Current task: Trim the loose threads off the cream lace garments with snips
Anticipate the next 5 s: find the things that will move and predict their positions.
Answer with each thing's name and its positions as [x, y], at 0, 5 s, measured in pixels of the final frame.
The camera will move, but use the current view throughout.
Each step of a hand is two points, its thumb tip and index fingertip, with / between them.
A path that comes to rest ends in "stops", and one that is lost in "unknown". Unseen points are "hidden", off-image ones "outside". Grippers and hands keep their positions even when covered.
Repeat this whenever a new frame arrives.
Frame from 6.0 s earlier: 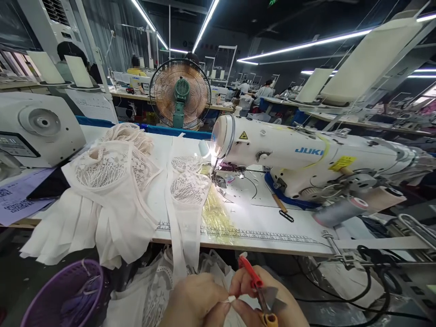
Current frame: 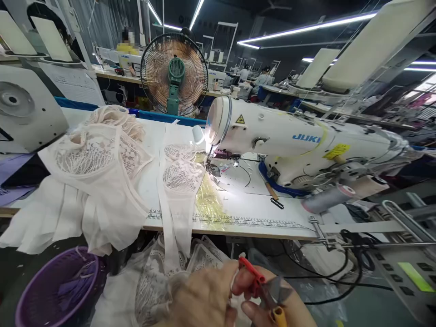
red and orange handled scissors: [266, 293] outside
cream lace bra garment: [240, 313] outside
right hand: [243, 299]/[237, 292] outside

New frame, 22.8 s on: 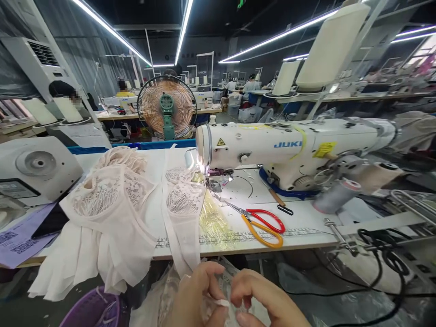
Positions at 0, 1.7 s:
cream lace bra garment: [228, 314] [240, 313]
left hand: [216, 310]/[220, 273] [237, 305]/[230, 310]

